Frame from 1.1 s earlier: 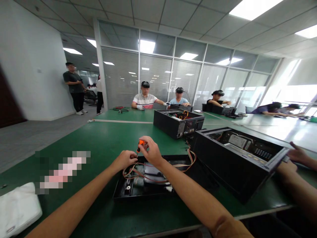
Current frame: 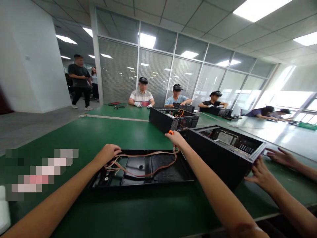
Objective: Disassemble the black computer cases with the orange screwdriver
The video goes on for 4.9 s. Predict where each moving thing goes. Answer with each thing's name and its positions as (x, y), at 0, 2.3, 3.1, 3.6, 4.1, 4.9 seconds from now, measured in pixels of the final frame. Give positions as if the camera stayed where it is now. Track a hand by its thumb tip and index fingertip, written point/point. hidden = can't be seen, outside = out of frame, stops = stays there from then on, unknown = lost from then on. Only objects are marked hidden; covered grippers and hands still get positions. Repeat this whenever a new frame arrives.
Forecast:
orange screwdriver: (171, 133) (196, 140) (226, 166) (190, 147) (180, 148) (164, 150)
black front panel with orange cables: (141, 169) (103, 124) (93, 128) stops
black computer case: (224, 153) (214, 147) (188, 155) (157, 137) (152, 135) (150, 130)
black perforated front panel: hidden (176, 130) (134, 173) (127, 178) (134, 169) (125, 155)
left hand: (121, 151)/(121, 154) (113, 108)/(111, 112) (171, 134)/(170, 135) (146, 126)/(143, 128) (143, 151)/(145, 154) (131, 151)/(133, 152)
right hand: (166, 135)/(169, 138) (189, 144)/(199, 144) (223, 180)/(214, 166) (186, 150)/(187, 136) (175, 148)/(181, 149) (161, 151)/(165, 153)

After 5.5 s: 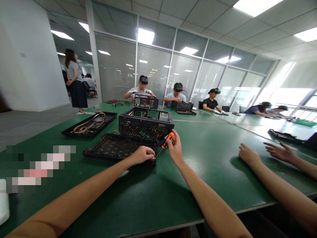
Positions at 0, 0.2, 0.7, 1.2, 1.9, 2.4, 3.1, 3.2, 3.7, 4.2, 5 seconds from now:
right hand: (168, 139)/(171, 132) (168, 140)/(172, 136) (167, 142)/(171, 137) (166, 142)/(168, 135) (163, 144)/(167, 132) (166, 141)/(166, 135) stops

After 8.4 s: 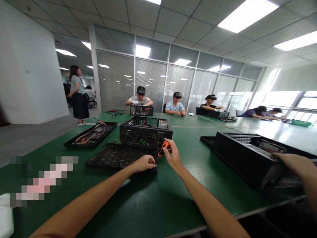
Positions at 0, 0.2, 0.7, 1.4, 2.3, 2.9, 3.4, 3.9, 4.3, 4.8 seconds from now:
orange screwdriver: (163, 148) (163, 148) (164, 148) (160, 167) (160, 141) (147, 129) (151, 134) (159, 144) (174, 163) (187, 176)
black computer case: (146, 133) (146, 133) (146, 133) (146, 132) (146, 116) (143, 113) stops
black perforated front panel: (122, 157) (122, 157) (122, 157) (124, 156) (144, 131) (141, 122) stops
black computer case with red motherboard: (253, 159) (253, 159) (253, 159) (253, 159) (253, 159) (253, 159) (253, 159) (192, 144) (181, 163) (187, 160)
black perforated front panel: (208, 141) (208, 141) (208, 141) (208, 141) (208, 141) (208, 141) (208, 141) (161, 136) (134, 157) (132, 172)
left hand: (156, 167)/(155, 166) (157, 167)/(155, 166) (157, 167)/(155, 166) (144, 158)/(145, 160) (150, 136)/(150, 137) (144, 137)/(144, 138) (144, 137)/(146, 138) (139, 144)/(142, 144) (153, 132)/(157, 134) (172, 141)/(169, 143)
right hand: (164, 149)/(165, 140) (164, 149)/(164, 140) (165, 149)/(165, 139) (148, 171)/(152, 166) (150, 136)/(157, 137) (145, 129)/(149, 127) unknown

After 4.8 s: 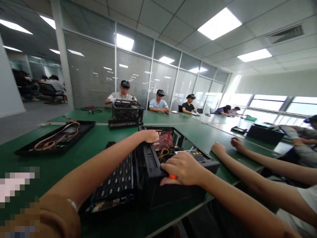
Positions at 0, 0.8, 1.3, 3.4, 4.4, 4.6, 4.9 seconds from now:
orange screwdriver: (172, 177) (169, 167) (160, 150) (165, 146) (163, 150) (161, 148) (162, 147)
black computer case with red motherboard: (173, 162) (133, 147) (122, 144) (125, 139) stops
black perforated front panel: (114, 182) (121, 179) (133, 178) (114, 173) stops
left hand: (158, 141)/(154, 143) (126, 131)/(123, 135) (136, 158)/(139, 162) (154, 173)/(155, 175) (149, 171)/(149, 173) (146, 166)/(146, 167) (152, 167)/(151, 168)
right hand: (167, 188)/(165, 170) (164, 166)/(168, 162) (156, 149)/(160, 151) (167, 144)/(163, 141) (163, 148)/(165, 143) stops

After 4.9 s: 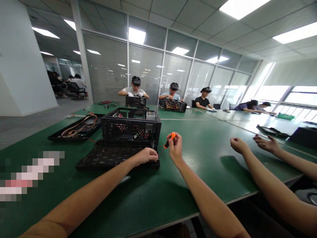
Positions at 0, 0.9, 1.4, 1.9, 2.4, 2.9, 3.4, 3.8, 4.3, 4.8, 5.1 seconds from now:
right hand: (170, 140)/(172, 135) (169, 141)/(172, 135) (168, 140)/(169, 130) (165, 142)/(169, 130) (167, 142)/(171, 131) (165, 144)/(168, 132) (165, 143)/(168, 132) (163, 143)/(167, 134) (167, 141)/(168, 135) stops

